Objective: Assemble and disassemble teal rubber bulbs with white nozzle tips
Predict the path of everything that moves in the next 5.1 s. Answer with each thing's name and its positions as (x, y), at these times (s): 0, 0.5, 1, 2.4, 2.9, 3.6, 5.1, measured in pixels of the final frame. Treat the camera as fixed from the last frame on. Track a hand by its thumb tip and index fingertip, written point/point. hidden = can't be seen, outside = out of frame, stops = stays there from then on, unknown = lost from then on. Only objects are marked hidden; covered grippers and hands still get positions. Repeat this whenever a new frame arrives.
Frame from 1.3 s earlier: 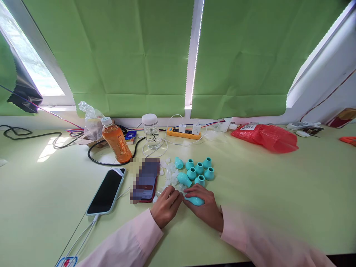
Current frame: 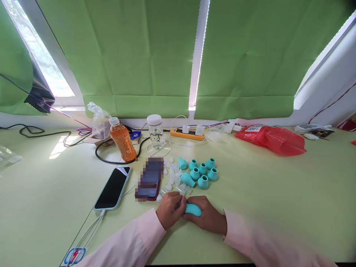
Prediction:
teal rubber bulb: (193, 210) (200, 213) (230, 161) (220, 163) stops
left hand: (186, 197)/(180, 212) (179, 183)/(175, 200) (174, 204)/(169, 202) (190, 195)/(189, 187) (190, 193)/(195, 189) (190, 194)/(192, 189) (169, 180)/(170, 179)
right hand: (183, 216)/(183, 212) (191, 219)/(190, 212) (226, 158)/(223, 155) (217, 162)/(218, 162) (217, 165)/(216, 160) (205, 197)/(200, 198) (195, 201)/(188, 197)

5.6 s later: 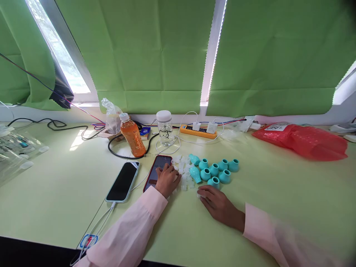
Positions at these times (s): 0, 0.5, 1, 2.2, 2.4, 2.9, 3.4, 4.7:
translucent white nozzle tip: (199, 195) (196, 188) (197, 188) (195, 190) (195, 190) (195, 190) (195, 190) (198, 190)
left hand: (181, 175)/(179, 178) (194, 187)/(195, 187) (194, 189)/(198, 188) (195, 193)/(200, 187) (194, 195)/(200, 187) (195, 195)/(198, 186) (196, 195)/(198, 185) (197, 198)/(200, 189)
right hand: (203, 199)/(197, 195) (198, 191)/(197, 189) (197, 193)/(196, 186) (199, 191)/(196, 188) (200, 191)/(196, 188) (202, 191)/(195, 185) (202, 191)/(196, 185) (202, 193)/(199, 187)

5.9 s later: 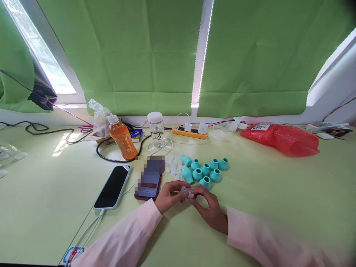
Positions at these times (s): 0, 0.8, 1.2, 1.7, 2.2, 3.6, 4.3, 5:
teal rubber bulb: (205, 182) (206, 183) (203, 184) (199, 194) (203, 196) (203, 200) (205, 197) (206, 198)
translucent white nozzle tip: (187, 192) (185, 186) (185, 186) (187, 190) (189, 192) (191, 198) (200, 189) (200, 190)
left hand: (189, 193)/(191, 188) (186, 192)/(185, 184) (186, 187)/(186, 183) (188, 194)/(187, 188) (191, 196)/(190, 190) (195, 204)/(196, 198) (172, 177)/(177, 170) (170, 176)/(174, 176)
right hand: (192, 200)/(191, 195) (203, 186)/(205, 177) (203, 188)/(206, 179) (199, 201)/(202, 188) (198, 199)/(196, 191) (195, 206)/(196, 198) (198, 197)/(197, 197) (197, 198)/(196, 195)

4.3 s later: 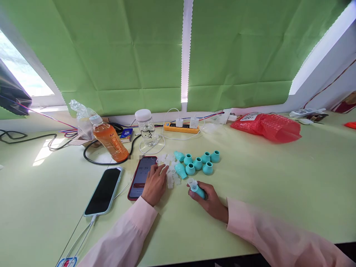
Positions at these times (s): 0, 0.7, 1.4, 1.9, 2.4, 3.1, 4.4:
teal rubber bulb: (198, 191) (198, 192) (198, 196) (198, 198) (198, 200) stops
translucent white nozzle tip: (192, 184) (193, 185) (189, 188) (189, 190) (188, 191) (191, 194) (191, 192)
small white cap: hidden hidden (181, 178) (183, 184) (183, 187) (184, 190) (184, 191)
left hand: (165, 175)/(170, 167) (163, 174)/(167, 173) (181, 179)/(185, 176) (184, 184)/(183, 187) (182, 186)/(182, 190) (185, 191)/(186, 191) (187, 192)/(192, 186)
right hand: (191, 193)/(190, 192) (191, 193)/(189, 190) (190, 197)/(193, 198) (189, 199)/(193, 201) (190, 197)/(189, 198) (190, 200)/(187, 198) (192, 197)/(188, 197)

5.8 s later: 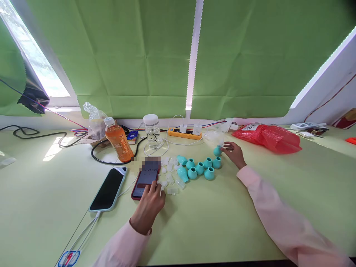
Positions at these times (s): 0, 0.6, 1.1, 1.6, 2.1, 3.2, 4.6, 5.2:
translucent white nozzle tip: hidden hidden (187, 189) (198, 189) (201, 188) (199, 194) (194, 195) (191, 192)
small white round valve: hidden hidden (178, 187) (178, 187) (178, 184) (180, 181) (180, 190) (185, 192)
left hand: (155, 198)/(162, 197) (170, 191)/(171, 190) (177, 189)/(179, 186) (176, 190)/(179, 183) (177, 187)/(182, 182) (178, 185)/(182, 178) (176, 188)/(181, 187) (185, 192)/(186, 190)
right hand: (220, 148)/(224, 144) (189, 193)/(181, 182) (191, 194)/(188, 186) (198, 192)/(195, 186) (200, 192)/(198, 186) (203, 198)/(198, 193) (196, 202)/(190, 194) (191, 196)/(187, 194)

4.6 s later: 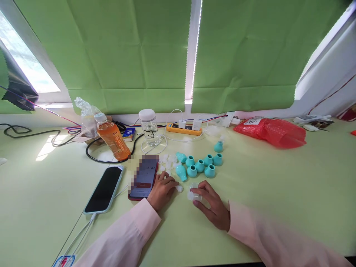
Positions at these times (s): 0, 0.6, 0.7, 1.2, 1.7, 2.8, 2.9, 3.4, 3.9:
translucent white nozzle tip: (194, 195) (190, 191) (190, 192) (190, 191) (195, 190) (195, 196) (194, 201) (189, 203) (179, 186)
left hand: (175, 187)/(180, 185) (185, 193)/(185, 190) (185, 193)/(185, 190) (187, 195)/(189, 190) (187, 197)/(193, 184) (187, 201)/(195, 192) (188, 199)/(194, 193) (188, 205)/(189, 199) (179, 191)/(180, 184)
right hand: (196, 202)/(190, 194) (190, 196)/(187, 193) (190, 197)/(186, 194) (189, 196)/(187, 194) (190, 195)/(190, 190) (190, 201)/(187, 195) (190, 204)/(187, 198) (194, 212)/(191, 191) (206, 172)/(208, 164)

